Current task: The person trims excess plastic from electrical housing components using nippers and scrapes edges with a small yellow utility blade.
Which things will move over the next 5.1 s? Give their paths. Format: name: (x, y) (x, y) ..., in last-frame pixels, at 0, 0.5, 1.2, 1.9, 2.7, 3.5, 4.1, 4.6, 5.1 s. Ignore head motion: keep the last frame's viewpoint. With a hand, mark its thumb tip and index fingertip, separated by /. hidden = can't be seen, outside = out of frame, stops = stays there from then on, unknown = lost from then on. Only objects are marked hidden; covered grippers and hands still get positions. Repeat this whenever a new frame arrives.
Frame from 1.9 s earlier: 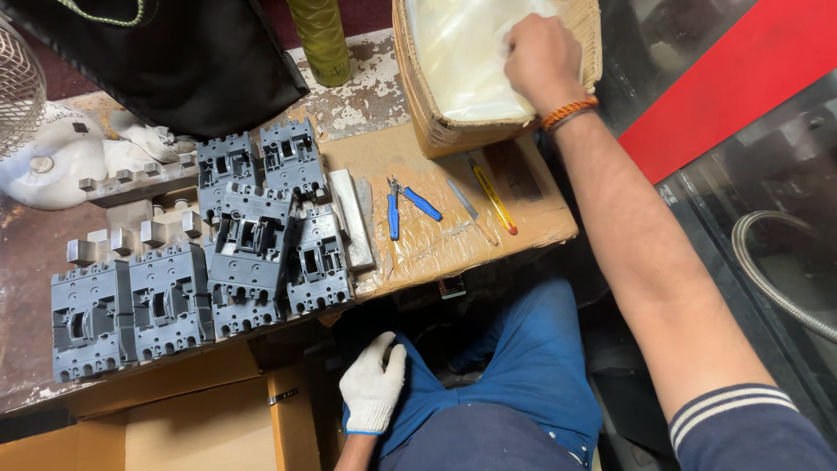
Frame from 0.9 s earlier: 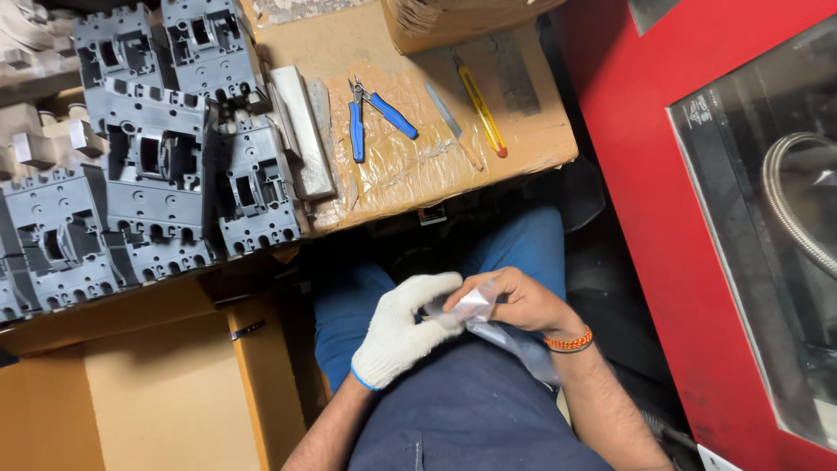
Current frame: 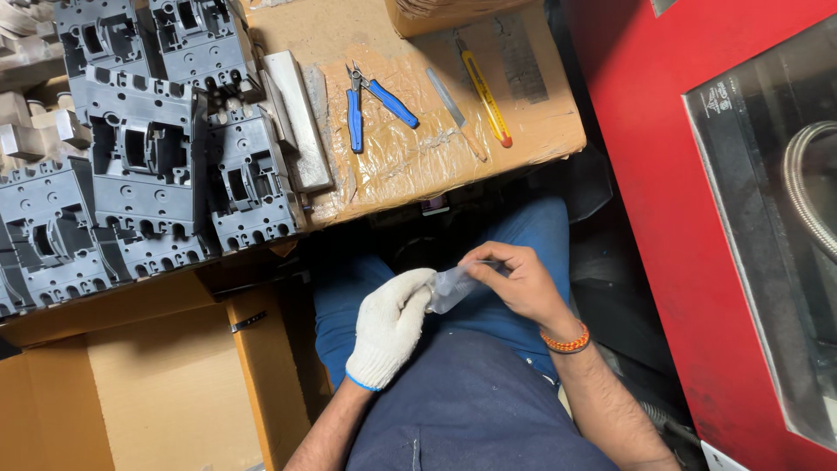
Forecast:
clear plastic bag: (449, 288) (453, 307) (437, 293) (432, 285) (416, 269) (407, 273) (401, 264) (393, 269) (390, 270)
left hand: (425, 291)/(434, 276) (432, 299)/(438, 293) (426, 276)/(418, 307) (442, 298)/(422, 310) (411, 272)/(410, 283) (385, 265)/(386, 251) (384, 269)/(385, 256) (375, 273)/(378, 261) (371, 270)/(375, 260)
right hand: (469, 268)/(462, 266) (455, 277)/(457, 276) (451, 255)/(458, 236) (432, 289)/(430, 278) (432, 285)/(434, 277) (435, 279)/(440, 263) (430, 314)/(428, 255) (464, 185)/(459, 142) (171, 131)/(194, 52)

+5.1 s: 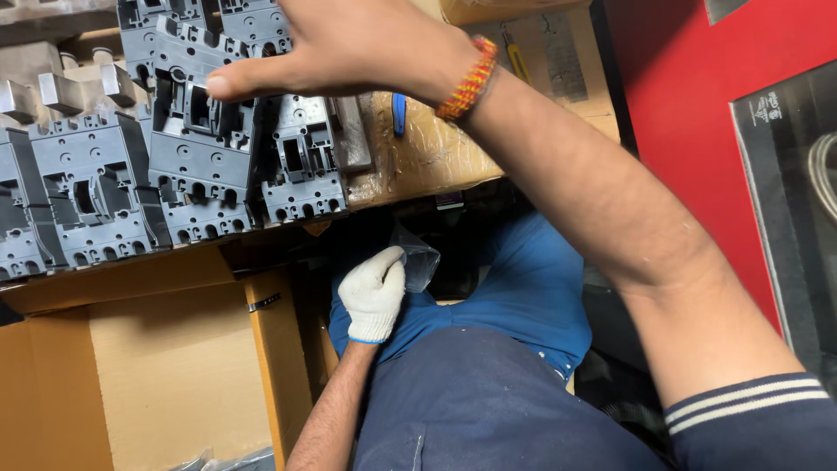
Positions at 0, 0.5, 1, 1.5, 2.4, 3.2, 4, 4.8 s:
clear plastic bag: (416, 260) (415, 257) (417, 256) (415, 259) (445, 254) (467, 261) (488, 273) (471, 281)
grey plastic breaker housing: (205, 113) (201, 111) (204, 113) (313, 195) (470, 278) (478, 282) (480, 297) (465, 288)
left hand: (397, 259)/(401, 249) (397, 259)/(402, 251) (399, 259)/(404, 251) (396, 259)/(399, 248) (439, 251)/(424, 270) (458, 270)/(459, 261) (454, 276)/(455, 271) (430, 279)/(435, 271)
right hand: (237, 93)/(262, 14) (202, 112)/(195, 30) (187, 130)/(169, 18) (368, 216)/(350, 145) (508, 308)/(495, 282) (500, 284)/(489, 268) (495, 294)/(481, 262) (489, 292)/(484, 254)

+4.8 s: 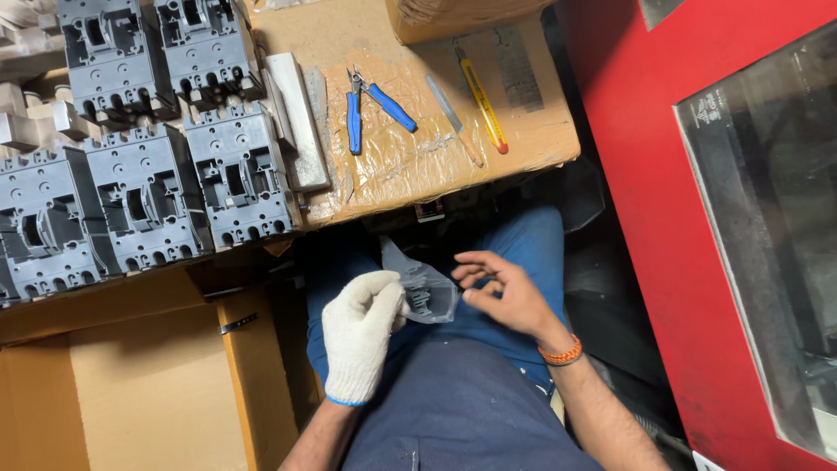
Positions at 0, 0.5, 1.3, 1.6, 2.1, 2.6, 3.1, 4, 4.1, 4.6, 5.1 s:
clear plastic bag: (420, 285) (421, 282) (376, 335) (69, 437) (191, 469) outside stops
grey plastic breaker housing: (421, 293) (418, 288) (374, 335) (71, 437) (194, 470) outside stops
red sliding machine door with window and black handle: (764, 249) (764, 249) (764, 249) (764, 249) (764, 249) (764, 249) (764, 249) outside outside outside outside
left hand: (395, 287)/(401, 278) (398, 311)/(391, 281) (377, 346)/(363, 326) (108, 433)/(71, 425) (199, 454)/(199, 448) (217, 394)/(177, 381) (667, 448)/(726, 440) (727, 463)/(780, 443) (754, 447)/(807, 418) outside outside
right hand: (462, 296)/(456, 258) (419, 309)/(403, 272) (438, 295)/(430, 255) (487, 232)/(487, 222) (481, 230)/(483, 220) (513, 232)/(516, 221) (497, 240)/(494, 233) (521, 244)/(507, 226) (526, 247)/(518, 229) outside outside

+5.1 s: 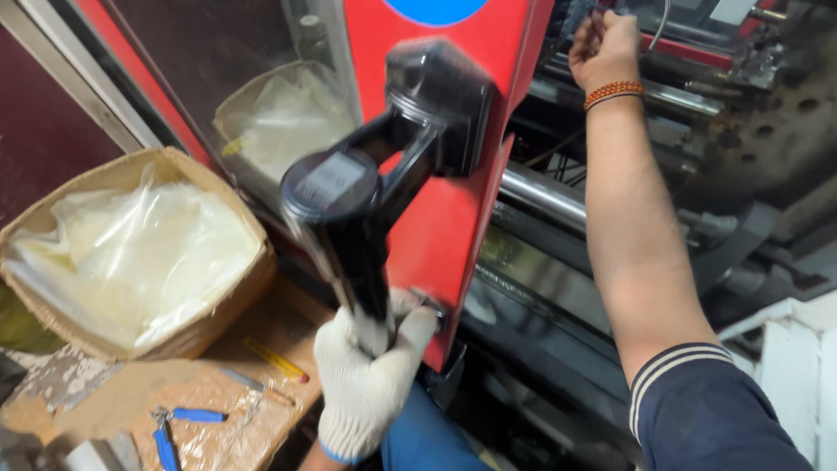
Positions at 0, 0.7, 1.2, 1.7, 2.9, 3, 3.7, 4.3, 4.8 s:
grey plastic breaker housing: (579, 18) (566, 47) (546, 397) outside outside outside outside outside outside
blue-handled nippers: (177, 429) (177, 429) (177, 429) (177, 429) (177, 429) (177, 429) (177, 429) (177, 429) (229, 460)
red sliding machine door with window and black handle: (301, 118) (254, 131) (285, 237) (377, 292) (535, 303) stops
left hand: (425, 314)/(416, 312) (402, 308)/(393, 301) outside/(370, 423) outside outside outside outside outside outside
right hand: (615, 7)/(602, 15) (585, 72)/(567, 54) (536, 355)/(524, 363) (455, 358)/(413, 376) outside outside outside (219, 470)/(215, 451) outside/(210, 463)

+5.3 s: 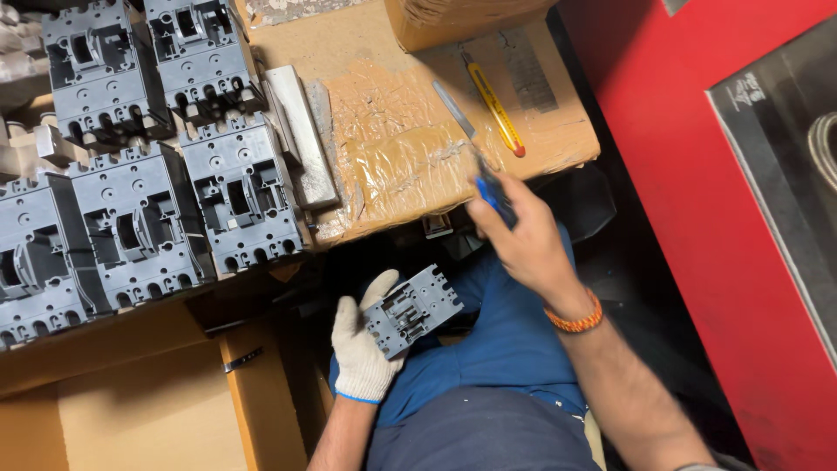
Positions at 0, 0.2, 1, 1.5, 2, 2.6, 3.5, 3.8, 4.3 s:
grey plastic breaker housing: (411, 311) (418, 314) (425, 170) (427, 156) (427, 157) (423, 159) (439, 151) (450, 139) (437, 148)
blue-handled nippers: (492, 191) (515, 255) (447, 281) (471, 272) (478, 212) (469, 202) (437, 288) stops
left hand: (346, 296)/(392, 276) (376, 302)/(394, 277) (481, 143)/(441, 146) (480, 122)/(444, 134) (483, 113)/(441, 116) (474, 113)/(434, 120) (478, 115)/(469, 45) (448, 153)/(427, 91) (453, 131)/(458, 63)
right hand: (472, 206)/(470, 184) (507, 248)/(492, 242) (439, 302)/(439, 277) (453, 294)/(467, 248) (466, 228)/(480, 177) (479, 216)/(472, 183) (425, 307)/(431, 282) (422, 305)/(430, 275) (421, 300)/(428, 287)

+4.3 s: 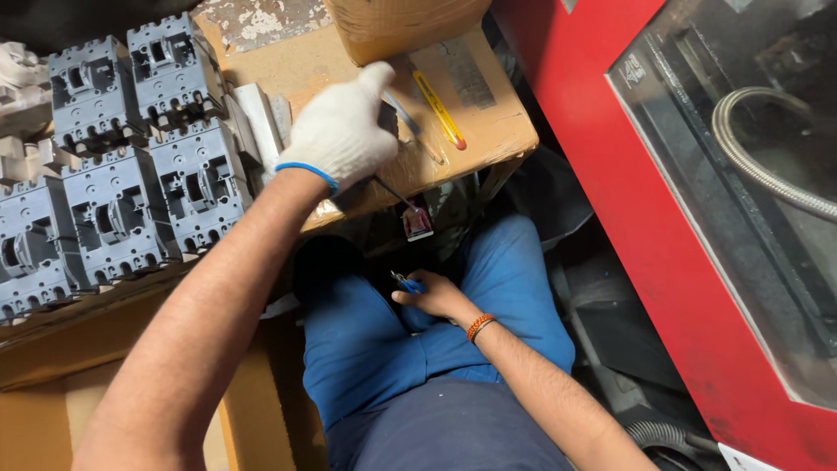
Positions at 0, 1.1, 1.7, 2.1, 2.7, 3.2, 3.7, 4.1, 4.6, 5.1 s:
grey plastic breaker housing: (370, 147) (345, 153) (344, 157) (348, 158) (348, 156) (350, 154) (338, 159) (342, 268) (354, 283) (345, 313)
blue-handled nippers: (409, 284) (422, 243) (384, 196) (395, 200) (531, 222) (455, 269) (447, 277) (425, 270) (430, 271) (445, 240)
left hand: (380, 132)/(383, 75) (384, 110)/(351, 128) (389, 111)/(354, 126) (388, 113)/(354, 124) (382, 108)/(357, 113) (379, 105)/(350, 114) (365, 154)/(349, 117) (335, 259)/(333, 228) (317, 279)/(325, 254) (312, 299)/(329, 290)
right hand: (396, 298)/(407, 288) (404, 267)/(423, 222) (379, 215)/(387, 173) (385, 208)/(394, 191) (538, 200)/(523, 209) (461, 246)/(446, 259) (436, 264)/(433, 260) (414, 280)/(415, 273) (418, 285)/(420, 266) (431, 259)/(442, 216)

